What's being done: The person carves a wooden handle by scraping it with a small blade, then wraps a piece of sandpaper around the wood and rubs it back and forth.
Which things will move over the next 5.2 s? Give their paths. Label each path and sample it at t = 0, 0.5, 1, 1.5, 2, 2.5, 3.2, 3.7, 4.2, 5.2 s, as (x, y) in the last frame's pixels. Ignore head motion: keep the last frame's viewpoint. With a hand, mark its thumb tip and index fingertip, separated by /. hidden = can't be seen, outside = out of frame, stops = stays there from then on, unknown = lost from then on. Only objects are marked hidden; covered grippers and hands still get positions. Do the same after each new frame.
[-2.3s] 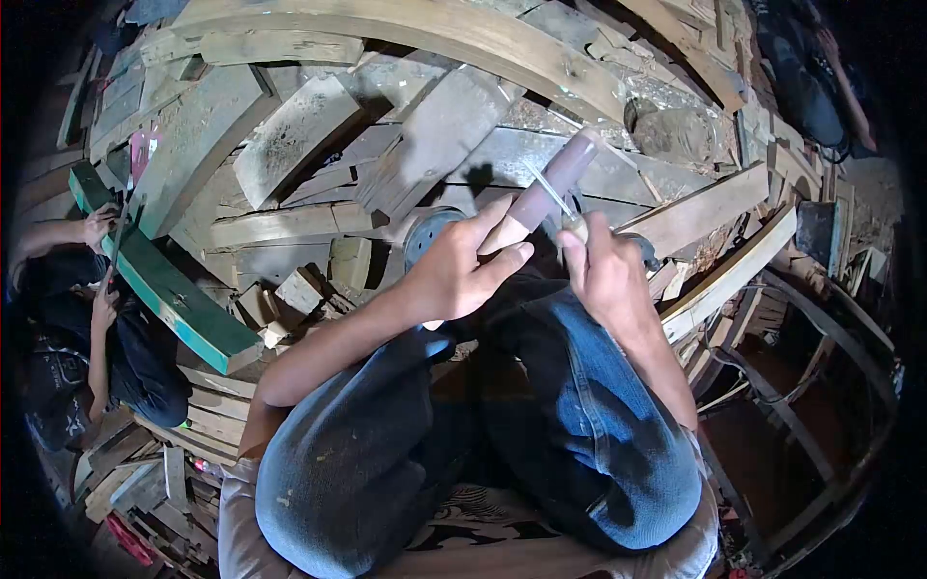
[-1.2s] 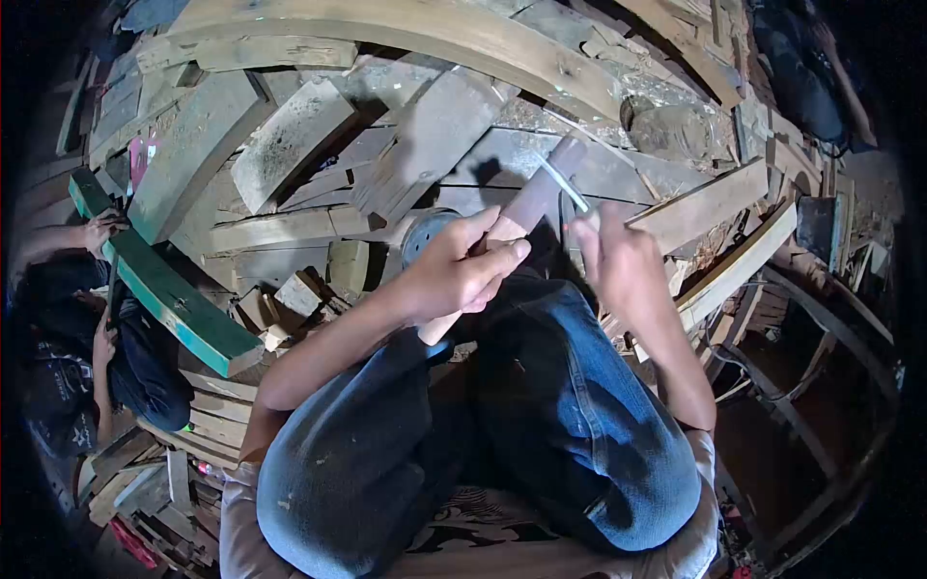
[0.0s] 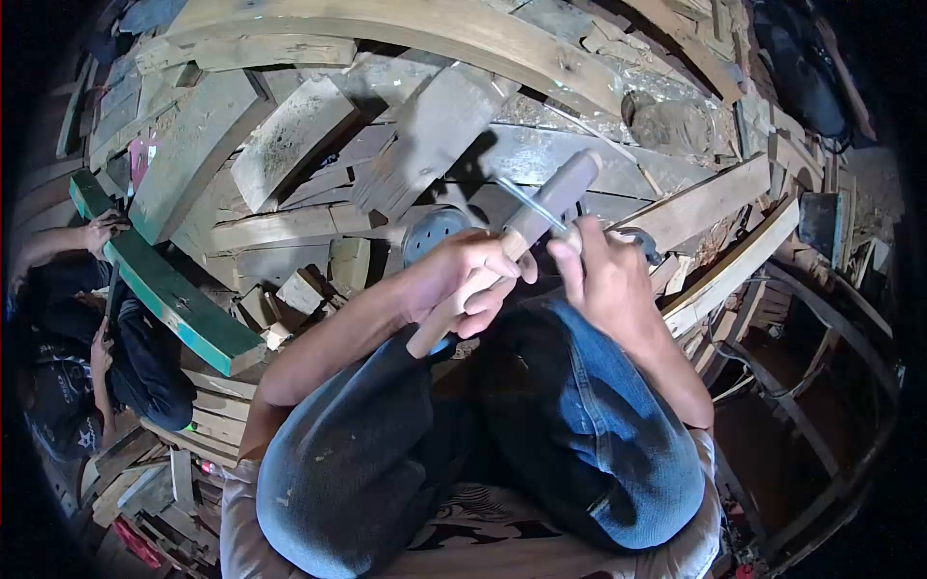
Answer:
wooden stick wrapped in purple sandpaper: (516, 237) (509, 233) (512, 234) (510, 232) (509, 230) (505, 226) stops
thin metal blade tool with wooden handle: (562, 230) (557, 236) (558, 216) (568, 214) (567, 204) (572, 198) (568, 223) (571, 215) (594, 217) (598, 227)
left hand: (518, 262)/(529, 278) (511, 268)/(508, 265) (520, 274)/(508, 264) (514, 263)/(506, 258) (512, 260)/(504, 256) (512, 252)/(504, 252) (505, 253)/(499, 252) (499, 260)/(502, 253) (506, 258)/(502, 260) (499, 262)/(489, 260)
right hand: (551, 244)/(579, 231) (549, 251)/(572, 243) (550, 235)/(576, 228) (558, 228)/(583, 224) (563, 222)/(583, 218) (569, 211)/(591, 213) (567, 228)/(586, 226) (568, 224)/(588, 225) (585, 234)/(604, 233) (591, 239)/(613, 239)

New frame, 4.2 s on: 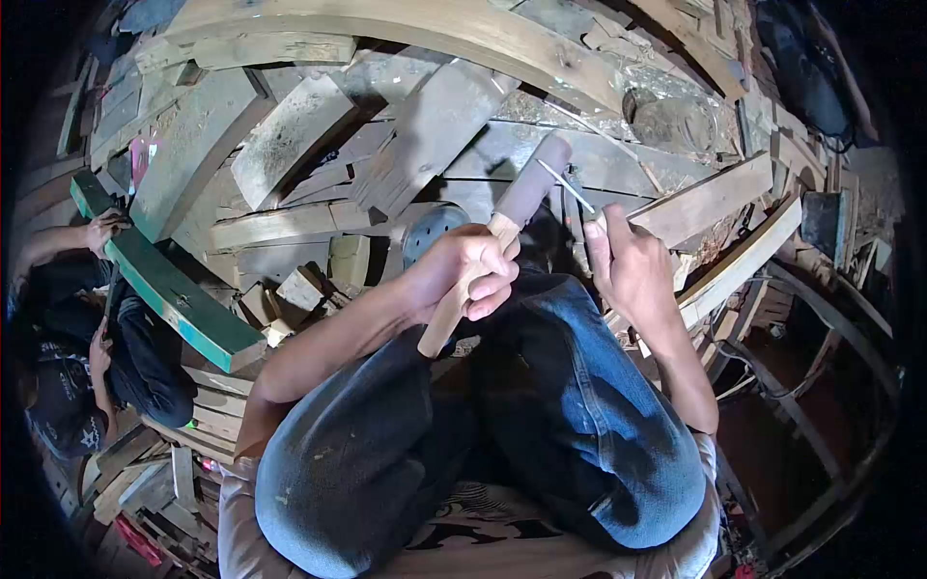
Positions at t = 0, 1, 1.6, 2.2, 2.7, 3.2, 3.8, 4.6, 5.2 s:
wooden stick wrapped in purple sandpaper: (501, 230) (497, 228) (503, 248) (503, 250) (499, 255) (463, 198) (438, 188) (548, 220) (534, 187)
thin metal blade tool with wooden handle: (594, 214) (597, 225) (591, 221) (582, 197) (575, 207) (604, 199) (568, 240) (686, 185) (541, 242)
left hand: (503, 256)/(500, 257) (496, 259)/(486, 258) (492, 291)/(486, 277) (488, 295)/(492, 281) (488, 294)/(481, 279) (483, 203)/(487, 228) (465, 198)/(493, 158) (517, 272)/(495, 262) (513, 245)/(497, 228)
right hand: (585, 232)/(603, 231) (590, 237)/(613, 237) (587, 233)/(607, 224) (573, 213)/(598, 213) (565, 220)/(589, 220) (581, 212)/(594, 195) (536, 269)/(541, 247) (643, 194)/(652, 165) (544, 249)/(555, 236)

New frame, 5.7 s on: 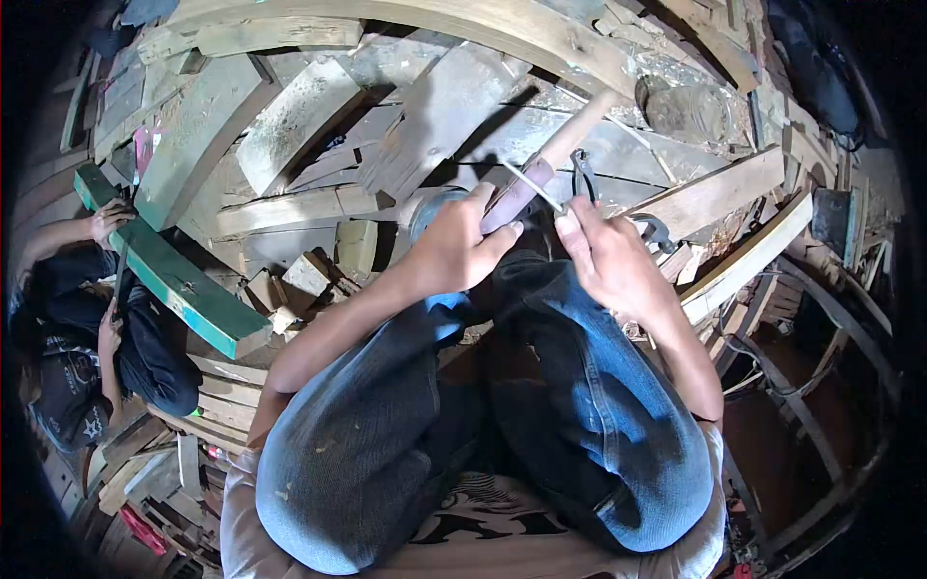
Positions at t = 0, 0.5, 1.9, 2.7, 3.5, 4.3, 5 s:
thin metal blade tool with wooden handle: (559, 210) (564, 206) (546, 207) (541, 202) (547, 194) (538, 200) (534, 202)
left hand: (518, 228)/(495, 211) (521, 226)/(497, 210) (520, 225)/(513, 205) (513, 228)/(515, 221) (513, 224)/(513, 219) (512, 227)/(513, 223) (512, 230)/(516, 227)
right hand: (561, 222)/(571, 212) (564, 215)/(577, 199) (557, 226)/(565, 211) (545, 225)/(562, 192) (550, 215)/(568, 186) (548, 223)/(560, 193) (547, 226)/(557, 196)

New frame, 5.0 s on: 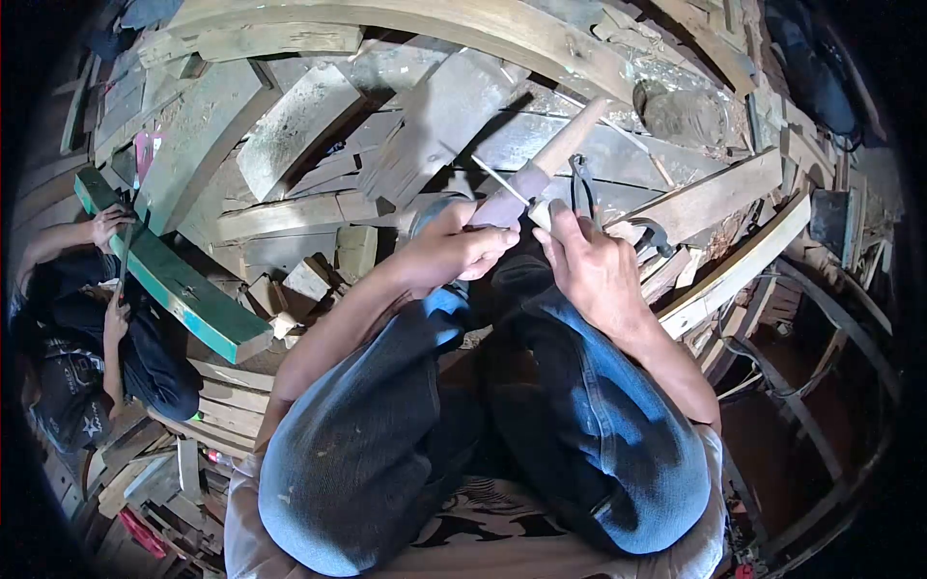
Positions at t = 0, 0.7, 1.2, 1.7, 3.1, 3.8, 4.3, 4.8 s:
wooden stick wrapped in purple sandpaper: (529, 179) (525, 172) (537, 168) (594, 194) hidden hidden hidden (850, 158)
thin metal blade tool with wooden handle: (533, 208) (539, 199) (555, 192) (617, 236) hidden (864, 360) (855, 274) (793, 187)
left hand: (511, 236)/(516, 234) (513, 228)/(512, 232) (521, 229)/(521, 232) (551, 262)/(547, 267) unknown
right hand: (546, 232)/(556, 203) (553, 226)/(568, 206) (565, 219)/(575, 191) (621, 276)/(644, 239) unknown

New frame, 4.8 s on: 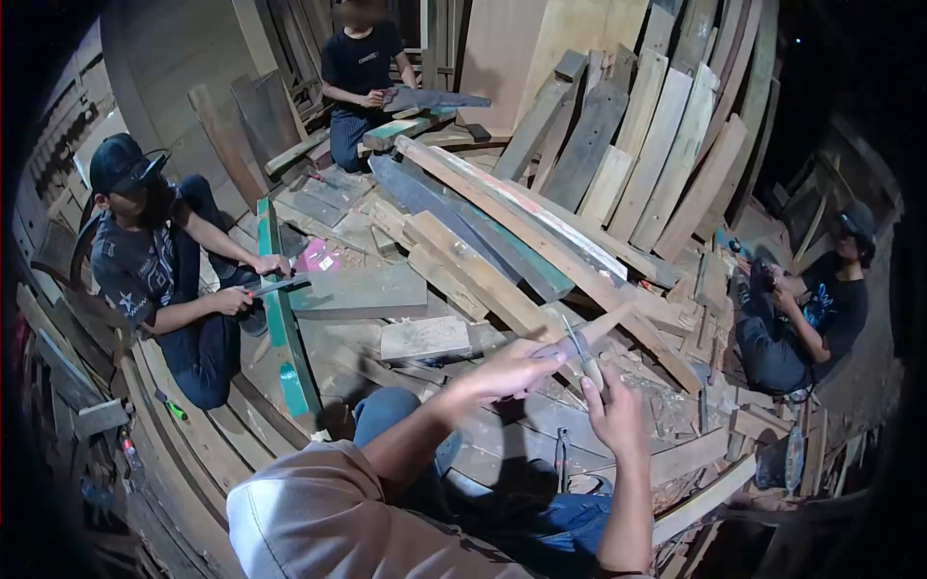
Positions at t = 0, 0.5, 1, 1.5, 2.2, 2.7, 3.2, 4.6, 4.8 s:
wooden stick wrapped in purple sandpaper: (571, 345) (554, 337) (563, 385) (586, 368) (541, 331) (526, 322) (534, 338) (536, 355) (547, 362)
thin metal blade tool with wooden handle: (587, 360) (569, 351) (592, 371) (613, 365) (595, 377) (576, 378) (559, 380) (582, 389) (587, 397)
left hand: (565, 356)/(568, 362) (542, 348)/(548, 347) (528, 393)/(535, 384) (543, 367)/(546, 350) (542, 333)/(547, 336) (520, 317)/(530, 346) (536, 345)/(535, 349) (535, 351)/(520, 372) (545, 363)/(530, 370)
right hand: (586, 380)/(596, 364) (568, 372)/(576, 355) (570, 392)/(599, 355) (578, 379)/(600, 378) (552, 384)/(554, 385) (592, 375)/(554, 388) (559, 382)/(556, 397) (581, 392)/(573, 399) (586, 403)/(578, 405)

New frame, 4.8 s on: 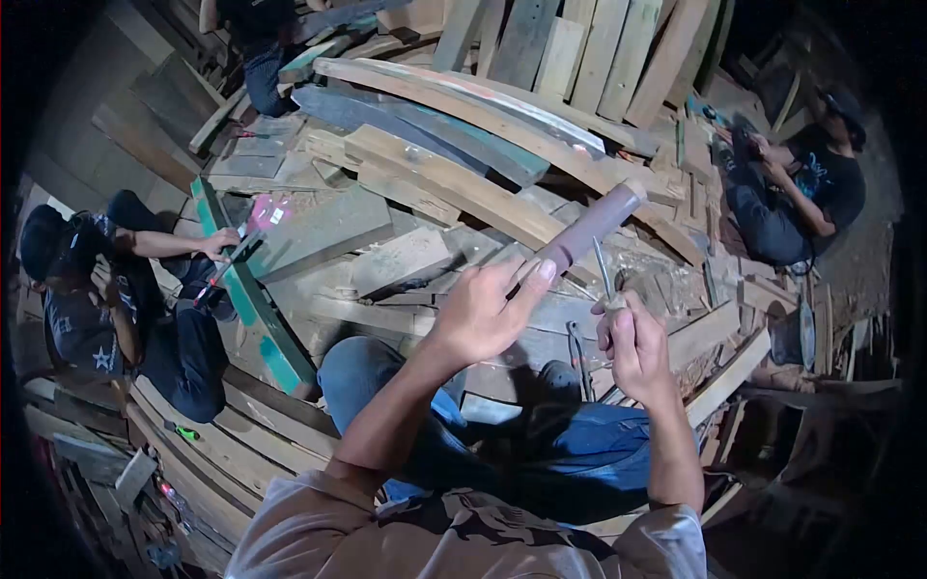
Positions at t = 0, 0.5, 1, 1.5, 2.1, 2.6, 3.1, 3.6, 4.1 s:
wooden stick wrapped in purple sandpaper: (550, 261) (562, 277) (561, 277) (533, 272) (528, 265) (543, 254) (561, 289) (544, 301) (541, 304)
thin metal blade tool with wooden handle: (610, 297) (615, 309) (627, 280) (601, 268) (592, 246) (589, 243) (587, 297) (579, 299) (580, 299)
left hand: (549, 264)/(530, 275) (563, 287)/(543, 288) (561, 280)/(543, 294) (526, 263)/(521, 317) (517, 254)/(528, 304) (535, 254)/(543, 283) (548, 283)/(563, 310) (536, 289)/(538, 329) (534, 298)/(535, 330)
right hand: (611, 305)/(599, 308) (615, 320)/(619, 318) (624, 292)/(631, 289) (600, 277)/(610, 277) (595, 248)/(607, 252) (594, 252)/(600, 251) (594, 303)/(613, 293) (583, 305)/(605, 304) (578, 309)/(602, 302)

